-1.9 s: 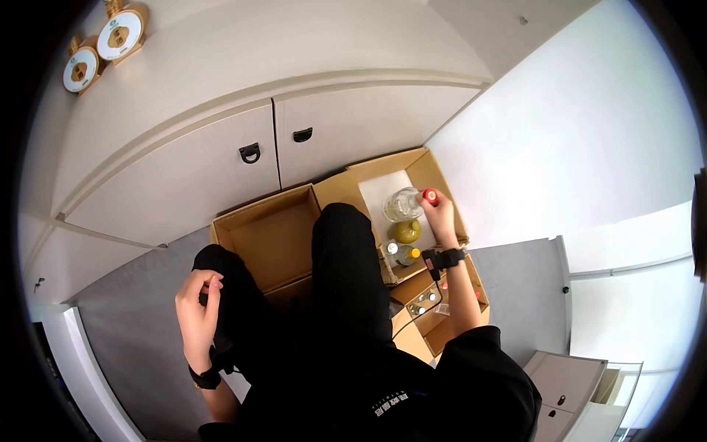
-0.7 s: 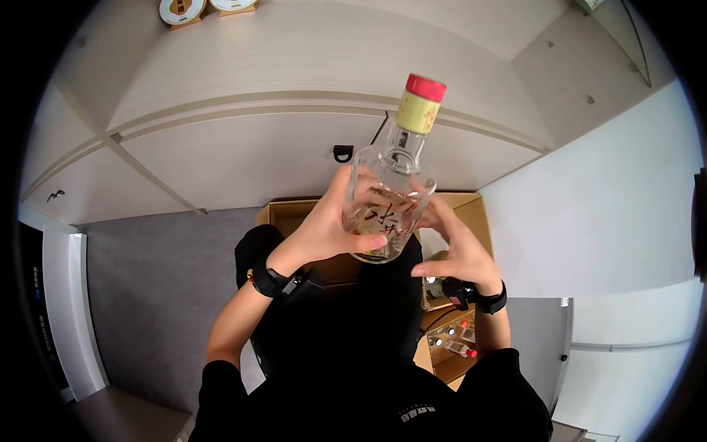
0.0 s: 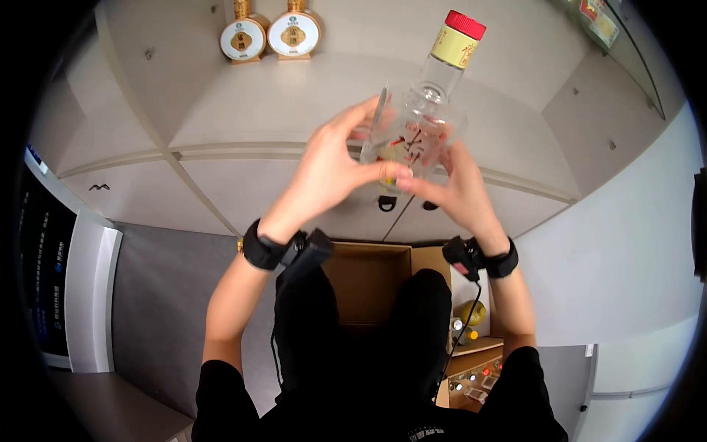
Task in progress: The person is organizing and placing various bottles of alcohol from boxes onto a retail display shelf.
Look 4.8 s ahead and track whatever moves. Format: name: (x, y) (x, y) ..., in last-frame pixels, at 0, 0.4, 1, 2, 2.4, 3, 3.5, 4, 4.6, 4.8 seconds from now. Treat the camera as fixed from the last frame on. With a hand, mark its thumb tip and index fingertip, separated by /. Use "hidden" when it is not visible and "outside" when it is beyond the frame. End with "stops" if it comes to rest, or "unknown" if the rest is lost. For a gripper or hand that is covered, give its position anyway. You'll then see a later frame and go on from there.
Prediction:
clear glass bottle with red cap and yellow neck band: (418, 124) (390, 96) (391, 99) (373, 76) (360, 51) (346, 39) stops
left hand: (403, 171)/(384, 94) (386, 132)/(367, 80) (387, 130)/(370, 81) (329, 153)/(331, 128) (330, 154)/(332, 126) (331, 156)/(332, 126) (332, 156)/(331, 125) (332, 157)/(333, 126) (326, 153)/(332, 128) (322, 159)/(330, 132)
right hand: (395, 183)/(424, 118) (379, 141)/(401, 99) (382, 140)/(398, 100) (375, 82)/(395, 49) (362, 56)/(381, 34) (348, 45)/(361, 23) (346, 42)/(358, 18) (342, 47)/(366, 6) (471, 244)/(464, 225) (507, 307)/(506, 301)

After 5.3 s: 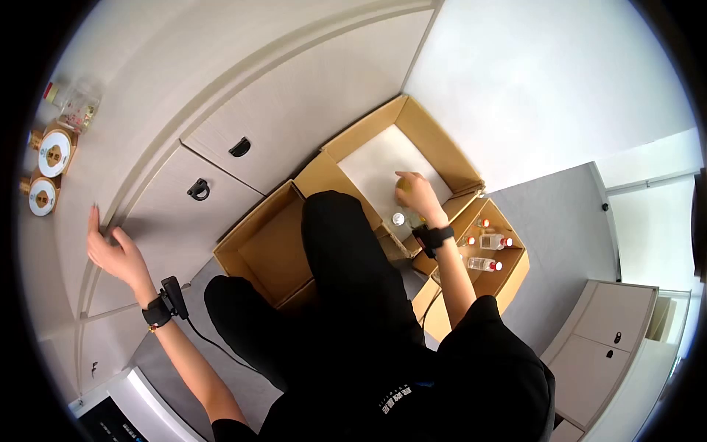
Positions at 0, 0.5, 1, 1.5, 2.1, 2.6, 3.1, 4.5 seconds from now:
olive ceramic bottle with red label: (402, 190) (408, 189) (407, 189) (427, 167) (341, 223) (242, 268) (192, 264) (99, 96)
left hand: (109, 225)/(95, 205) (108, 221)/(94, 203) (109, 221)/(94, 204) (112, 227)/(92, 208) (285, 287)/(216, 210) (285, 307)/(210, 229) (194, 326)/(189, 224) (119, 242)/(84, 231)
right hand: (396, 190)/(396, 172) (412, 185)/(417, 180) (412, 178)/(414, 177) (431, 155)/(439, 150) (362, 185)/(352, 168) (214, 243)/(191, 198) (206, 347)/(167, 209) (106, 126)/(96, 47)

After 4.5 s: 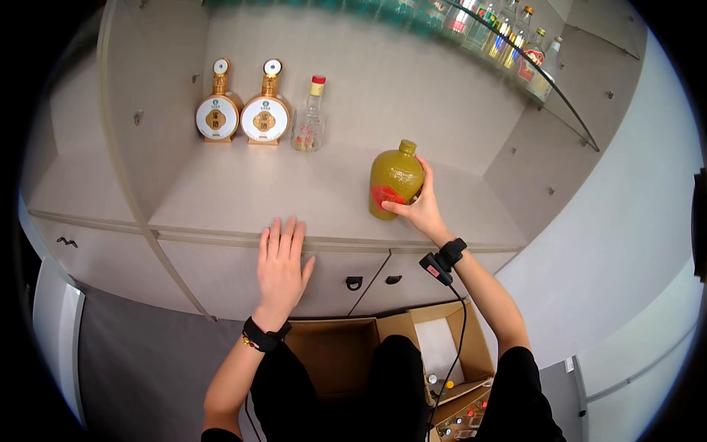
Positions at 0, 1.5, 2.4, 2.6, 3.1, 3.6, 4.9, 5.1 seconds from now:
olive ceramic bottle with red label: (395, 181) (344, 128) stops
square glass bottle with silver cap: (433, 385) (433, 385) (433, 385) (433, 385) (433, 385) (428, 381) (433, 342) (433, 335)
left hand: (309, 257)/(302, 220) (312, 257)/(299, 221) (312, 254)/(301, 222) (311, 253)/(304, 222) (306, 240)/(301, 217) (311, 243)/(310, 220) (418, 352)/(403, 346) (415, 340)/(406, 335)
right hand: (384, 201)/(416, 153) (340, 144)/(361, 107) (375, 186)/(381, 143) (413, 279)/(409, 258) (443, 364)/(443, 356) (427, 381)/(424, 371) (450, 326)/(443, 316) (439, 348)/(427, 325)

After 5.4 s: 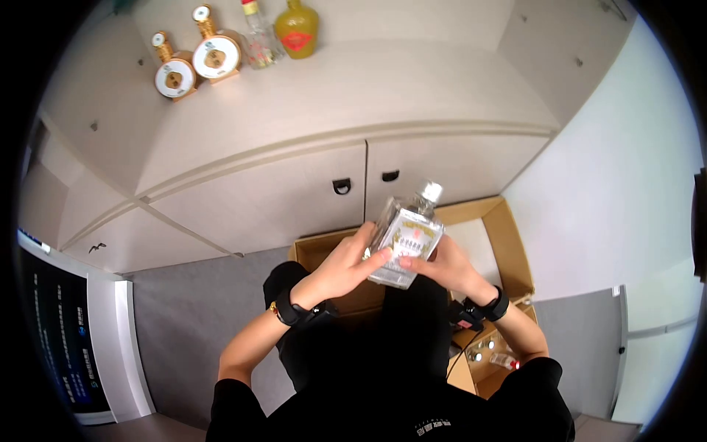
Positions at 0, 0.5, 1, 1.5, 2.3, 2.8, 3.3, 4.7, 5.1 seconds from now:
square glass bottle with silver cap: (405, 242) (383, 185) (363, 60) (353, 61) (344, 39) (342, 29) (341, 25) (337, 32) (337, 32)
left hand: (390, 248)/(378, 235) (251, 158)/(234, 132) (245, 161)/(231, 140) (242, 162)/(230, 140) unknown
right hand: (399, 260)/(401, 228) (387, 206)/(390, 176) (367, 72)/(382, 52) (358, 72)/(369, 47) (342, 47)/(353, 30) (339, 36)/(349, 27) (345, 36)/(360, 35) (476, 296)/(480, 292) (475, 296)/(475, 298)

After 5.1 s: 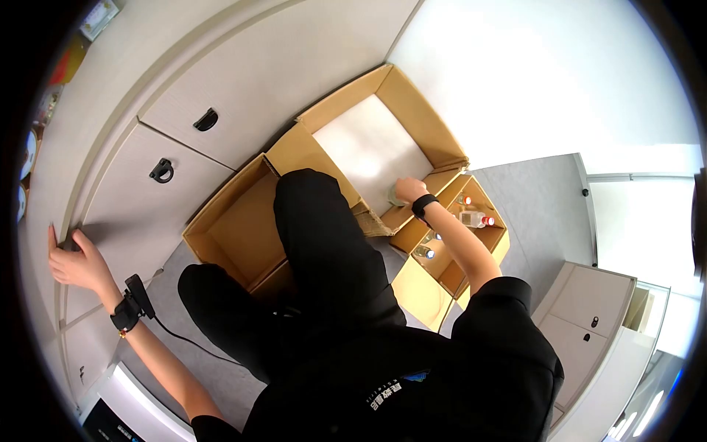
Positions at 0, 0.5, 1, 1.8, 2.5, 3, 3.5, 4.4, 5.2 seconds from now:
small round bottle with yellow cap: (398, 194) (397, 187) (345, 147) (213, 230) (145, 178) (121, 11) (123, 11) outside hidden
left hand: (67, 227)/(53, 226) (68, 228)/(51, 221) (73, 226)/(49, 222) (247, 273)/(223, 208) (95, 235)/(59, 214) (89, 199)/(54, 192) unknown
right hand: (398, 187)/(400, 188) (399, 184)/(415, 188) (364, 141)/(359, 119) (233, 201)/(228, 134) (158, 219)/(160, 118) unknown

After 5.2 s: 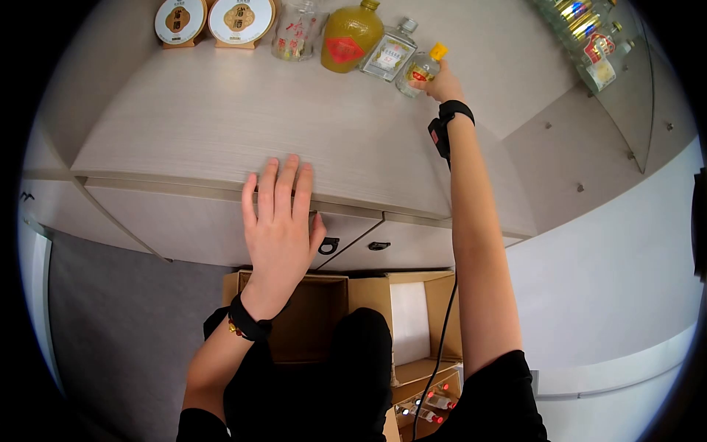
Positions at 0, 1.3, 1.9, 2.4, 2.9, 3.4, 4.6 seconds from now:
left hand: (309, 212)/(305, 163) (315, 213)/(313, 166) (397, 238)/(412, 189) (422, 226)/(445, 202) (415, 215)/(429, 189) (392, 202)/(400, 173) (423, 234)/(446, 207)
right hand: (409, 82)/(439, 61) (481, 303)/(484, 293) (453, 342)/(452, 340) (477, 372)/(477, 370) (451, 386)/(460, 381) (431, 399)/(437, 395) (413, 410)/(415, 406)

